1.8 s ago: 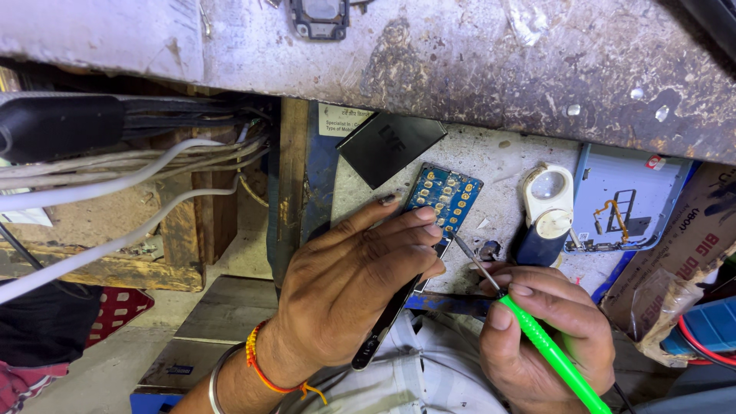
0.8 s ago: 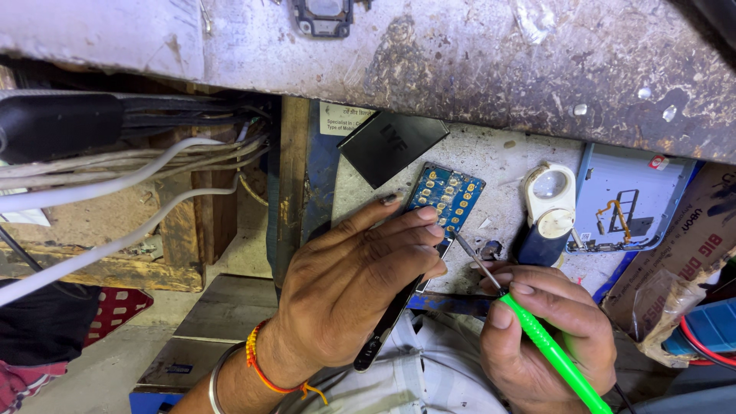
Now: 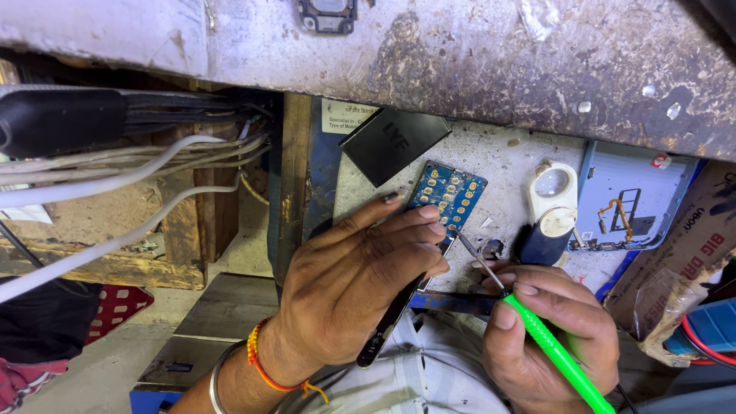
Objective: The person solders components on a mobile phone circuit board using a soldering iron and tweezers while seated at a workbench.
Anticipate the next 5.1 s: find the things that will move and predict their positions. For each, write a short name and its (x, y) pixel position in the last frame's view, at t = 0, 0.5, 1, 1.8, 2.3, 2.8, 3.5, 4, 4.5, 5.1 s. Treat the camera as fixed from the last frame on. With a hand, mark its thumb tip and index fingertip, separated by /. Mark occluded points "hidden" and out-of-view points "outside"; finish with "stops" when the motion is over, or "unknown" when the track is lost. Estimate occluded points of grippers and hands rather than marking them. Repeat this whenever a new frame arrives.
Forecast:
black tweezers: (396, 308) (398, 308) (396, 312) (397, 314) (396, 313) (379, 315) (386, 345) (381, 341) (383, 345) (381, 334)
left hand: (422, 274)/(430, 251) (429, 275)/(431, 248) (426, 274)/(431, 253) (427, 277)/(430, 252) (425, 278)/(432, 252) (432, 270)/(415, 256) (425, 298)/(420, 275) (411, 295)/(416, 269) (413, 293)/(418, 268) (404, 294)/(415, 265)

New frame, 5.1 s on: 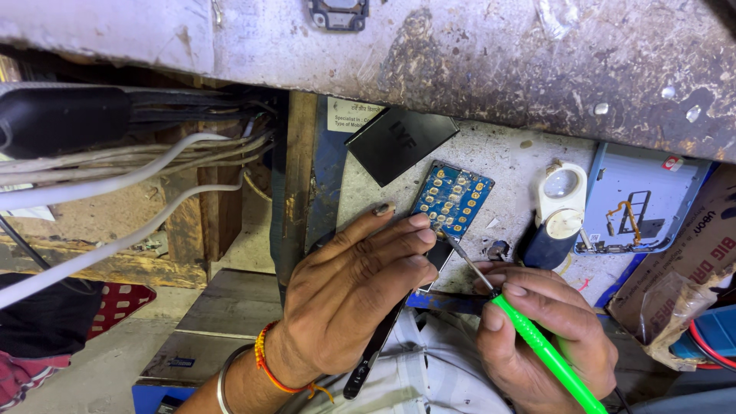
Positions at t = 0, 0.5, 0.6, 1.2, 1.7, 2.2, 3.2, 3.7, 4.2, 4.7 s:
green-handled soldering iron: (524, 328) (525, 327) (525, 328) (525, 327) (525, 325) (525, 326) (527, 326) (528, 326) (527, 325) (548, 340)
black tweezers: (383, 331) (384, 329) (384, 329) (384, 329) (383, 327) (383, 326) (385, 325) (384, 324) (384, 324) (366, 331)
left hand: (406, 291)/(418, 261) (410, 288)/(420, 261) (409, 288)/(419, 261) (409, 289)/(418, 261) (410, 288)/(420, 261) (410, 286)/(419, 259) (408, 285)/(420, 259) (408, 287)/(418, 260) (412, 285)/(420, 260) (421, 278)/(412, 262)
right hand: (490, 300)/(524, 291) (493, 300)/(527, 291) (492, 300)/(525, 291) (491, 297)/(527, 289) (490, 295)/(529, 289) (490, 295)/(529, 289) (495, 295)/(529, 286) (494, 295)/(528, 287) (492, 295)/(526, 288) (514, 313)/(554, 300)

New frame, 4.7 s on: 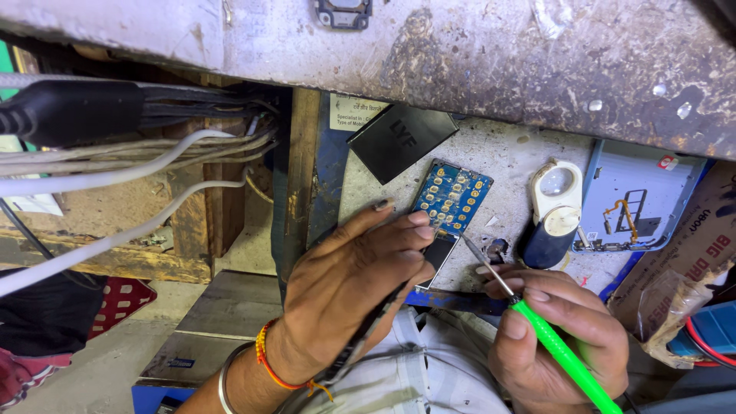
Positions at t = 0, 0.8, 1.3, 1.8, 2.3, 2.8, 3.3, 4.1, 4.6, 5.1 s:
green-handled soldering iron: (546, 335) (567, 339) (563, 322) (576, 344) (584, 343) (542, 362) (521, 352) (549, 350) (547, 357) (544, 357)
black tweezers: (368, 325) (339, 211) (326, 164) (326, 164) (326, 164) (326, 164) (326, 164) (326, 164) (334, 155) (303, 199)
small clear syringe: hidden hidden hidden hidden (137, 401) (248, 297) (245, 294) hidden hidden hidden
left hand: (423, 272)/(414, 256) (356, 235)/(313, 231) outside outside outside/(90, 408) (146, 269)/(237, 307) (153, 272)/(246, 311) outside (358, 205)/(307, 220) (311, 258)/(291, 260)
right hand: (513, 308)/(553, 296) (529, 300)/(555, 295) (527, 275)/(553, 272) (539, 302)/(570, 295) (545, 303)/(576, 295) (502, 323)/(533, 308) (476, 315)/(502, 306) (502, 313)/(525, 302) (498, 320)/(524, 305) (495, 324)/(519, 308)

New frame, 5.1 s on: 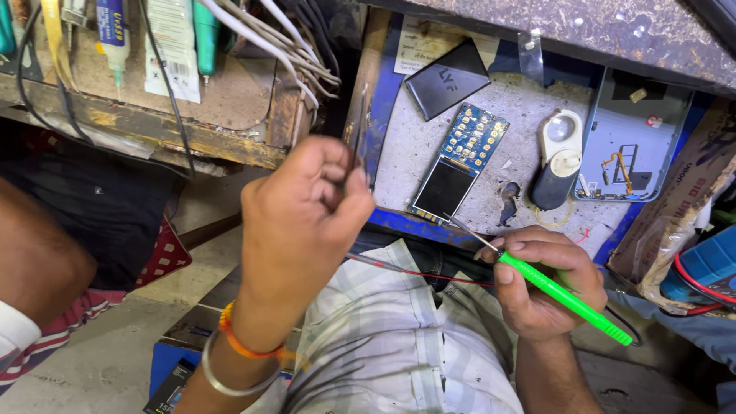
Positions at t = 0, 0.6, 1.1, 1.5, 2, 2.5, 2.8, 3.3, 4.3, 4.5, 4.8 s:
green-handled soldering iron: (543, 283) (537, 279) (536, 278) (533, 277) (534, 276) (535, 276) (540, 274) (592, 253) (613, 247) (605, 248) (575, 246)
black tweezers: (358, 147) (337, 246) (335, 250) (329, 248) (333, 249) (336, 247) (334, 240) (398, 259) (419, 221) (412, 219) (406, 215)
left hand: (366, 174)/(351, 175) (372, 252)/(371, 227) (367, 241)/(360, 231) (360, 233)/(355, 226) (360, 234)/(358, 228) (360, 232)/(360, 227) (362, 232)/(359, 223) (438, 243)/(432, 226) (453, 194)/(456, 174) (451, 190)/(453, 168) (445, 186)/(446, 163)
right hand: (503, 258)/(522, 246) (502, 257)/(523, 247) (505, 254)/(528, 245) (502, 255)/(526, 245) (503, 254)/(528, 244) (503, 252)/(529, 243) (504, 251)/(530, 244) (569, 246)/(579, 236) (581, 230)/(593, 227) (570, 228)/(588, 230) (543, 228)/(568, 222)

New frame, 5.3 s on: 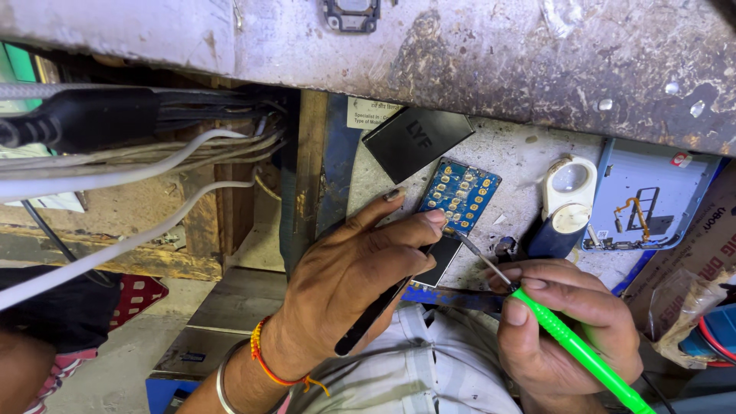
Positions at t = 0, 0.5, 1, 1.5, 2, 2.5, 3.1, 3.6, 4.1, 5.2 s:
right hand: (521, 292)/(552, 284) (512, 289)/(547, 279) (511, 287)/(547, 279) (511, 285)/(544, 281) (514, 287)/(547, 280) (508, 288)/(544, 281) (507, 284)/(541, 281) (514, 287)/(550, 285) stops

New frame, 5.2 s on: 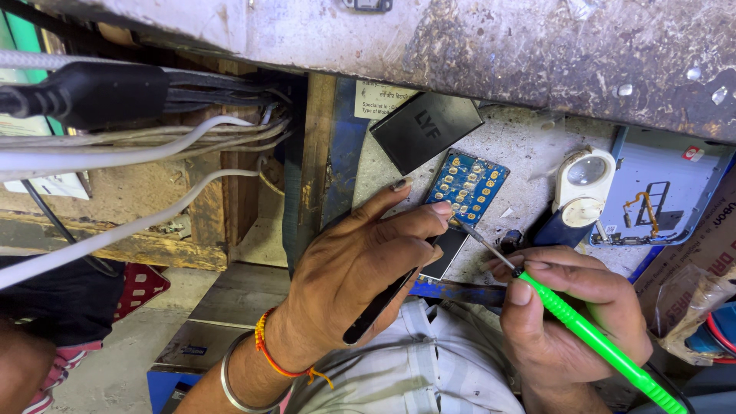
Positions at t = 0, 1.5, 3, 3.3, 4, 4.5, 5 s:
right hand: (522, 274)/(554, 273) (521, 275)/(553, 275) (517, 280)/(552, 275) (531, 284)/(564, 280) stops

